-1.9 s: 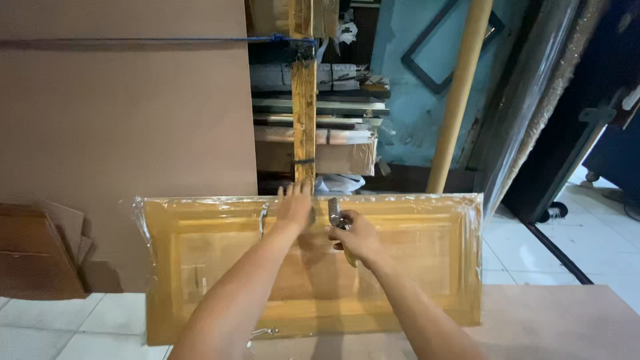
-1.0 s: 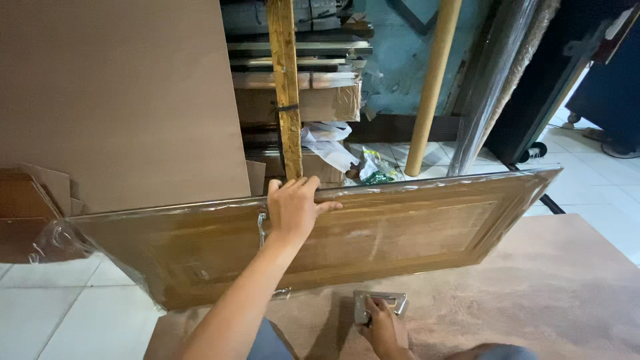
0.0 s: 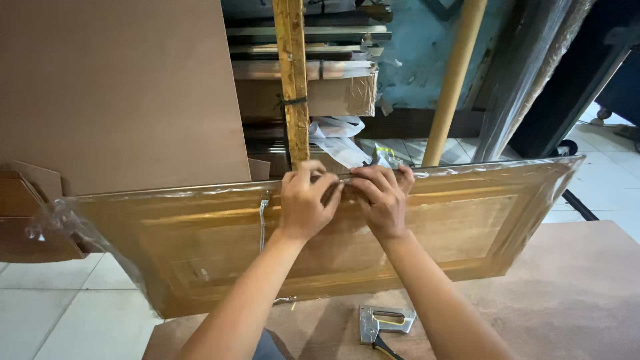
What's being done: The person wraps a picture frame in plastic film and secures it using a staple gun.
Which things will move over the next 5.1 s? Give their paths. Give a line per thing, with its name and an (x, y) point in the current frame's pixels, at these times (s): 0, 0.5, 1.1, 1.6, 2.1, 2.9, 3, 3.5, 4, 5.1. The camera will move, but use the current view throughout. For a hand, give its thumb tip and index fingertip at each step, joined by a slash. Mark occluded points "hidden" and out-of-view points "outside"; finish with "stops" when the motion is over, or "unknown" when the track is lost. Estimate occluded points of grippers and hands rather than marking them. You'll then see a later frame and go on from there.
plastic-wrapped framed flower painting: (330, 243) (327, 243) (326, 247) (323, 245) (320, 245) (321, 248) (321, 247) (325, 253) (332, 263) (512, 258)
metal staple gun: (382, 325) (382, 325) (373, 319) (356, 202) (354, 201) (348, 257) (343, 300) (388, 337) (391, 343) (391, 343)
left hand: (342, 184)/(336, 182) (338, 177)/(336, 173) (341, 177)/(337, 172) (333, 179)/(335, 175) (335, 179)/(337, 175) (335, 183)/(337, 177) (333, 180)/(336, 180) (309, 210)/(297, 157) (180, 239)/(157, 218) (300, 225)/(308, 202)
right hand: (352, 183)/(351, 185) (362, 231)/(354, 219) (362, 323)/(380, 328) (343, 208)/(356, 221) (343, 209)/(355, 212) (341, 266)/(345, 247) (343, 313)/(349, 302) (370, 347)/(377, 324) (385, 217)/(393, 181) (609, 210)/(602, 190)

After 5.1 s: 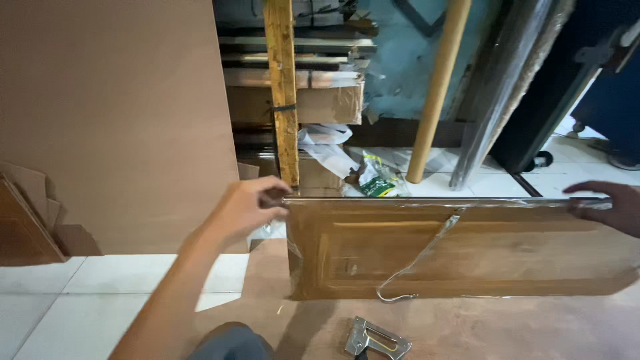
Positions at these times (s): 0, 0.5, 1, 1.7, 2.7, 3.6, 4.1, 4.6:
plastic-wrapped framed flower painting: (480, 250) (467, 239) (464, 264) (485, 354) (523, 330) (504, 269) (492, 247) (488, 238)
left hand: (285, 217)/(293, 196) (254, 216)/(264, 212) (300, 232)/(304, 228) outside (338, 355)/(347, 328) (509, 232)/(502, 205) (515, 200)/(506, 199) (515, 199)/(498, 198)
right hand: (569, 209)/(564, 191) (380, 202)/(381, 191) (443, 231)/(507, 217) outside (610, 340)/(573, 345) (542, 228)/(534, 232) (528, 206)/(533, 200) (535, 197)/(531, 197)

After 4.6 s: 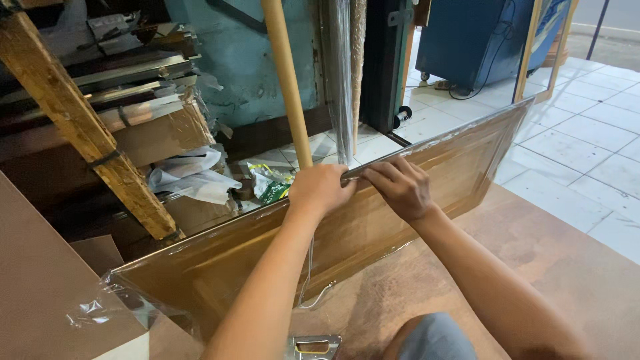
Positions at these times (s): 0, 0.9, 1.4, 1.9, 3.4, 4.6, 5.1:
plastic-wrapped framed flower painting: (348, 226) (349, 212) (344, 211) (350, 217) (349, 225) (422, 274) outside
metal staple gun: (313, 349) hidden hidden (386, 199) (397, 291) hidden hidden
left hand: (354, 181)/(345, 183) (344, 166)/(331, 179) (340, 162)/(329, 174) (348, 164)/(341, 174) (348, 191)/(334, 180) (246, 340)/(269, 325) (402, 214)/(410, 213)
right hand: (370, 172)/(367, 173) (305, 327)/(300, 322) unknown

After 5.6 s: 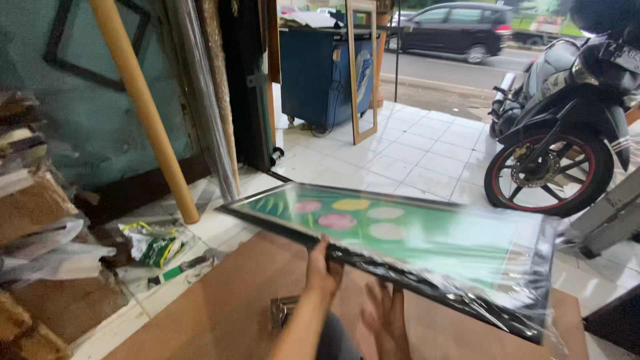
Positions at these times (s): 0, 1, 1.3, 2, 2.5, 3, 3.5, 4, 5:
plastic-wrapped framed flower painting: (385, 230) (275, 299) (160, 356) outside outside outside outside outside outside
left hand: (327, 229)/(328, 235) (283, 338)/(279, 329) outside outside (89, 296)/(80, 275) (98, 289)/(95, 288) (107, 282)/(96, 280) (111, 266)/(97, 264) (105, 271)/(109, 274)

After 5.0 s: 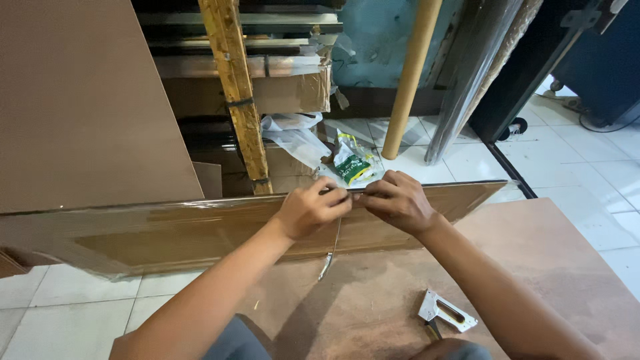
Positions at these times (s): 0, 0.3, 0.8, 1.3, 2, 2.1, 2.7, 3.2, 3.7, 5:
plastic-wrapped framed flower painting: (255, 234) (247, 232) (245, 233) (245, 235) (240, 240) (239, 240) (241, 235) (247, 233) (246, 233) (262, 225)
metal staple gun: (443, 314) (443, 314) (443, 314) (443, 314) (443, 314) (443, 314) (443, 314) (443, 314) (443, 314) (412, 301)
left hand: (346, 197)/(347, 202) (339, 189)/(345, 194) (344, 189)/(341, 181) (345, 191)/(343, 185) (309, 202)/(307, 198) (305, 199)/(304, 197) (305, 196)/(306, 192) (305, 201)/(308, 204) (309, 192)/(299, 184) (315, 172)/(310, 171)
right hand: (361, 195)/(361, 201) (357, 190)/(357, 187) (354, 191)/(355, 181) (355, 194)/(356, 184) (352, 200)/(356, 193) (349, 199)/(353, 190) (322, 196)/(320, 194) (330, 196)/(326, 202) (328, 192)/(325, 198) (409, 321)/(410, 294)

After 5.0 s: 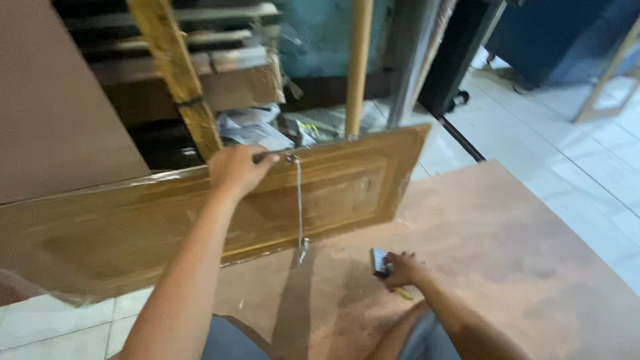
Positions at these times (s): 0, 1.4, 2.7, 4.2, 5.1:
plastic-wrapped framed flower painting: (230, 215) (207, 224) (239, 329) (206, 247) (218, 350)
metal staple gun: (387, 267) (289, 180) outside (343, 309) hidden
left hand: (274, 155)/(271, 156) (268, 162)/(269, 162) outside (183, 213)/(169, 212) outside
right hand: (387, 286)/(385, 262) (291, 199)/(305, 179) (376, 346)/(360, 336) (338, 315)/(335, 307) outside

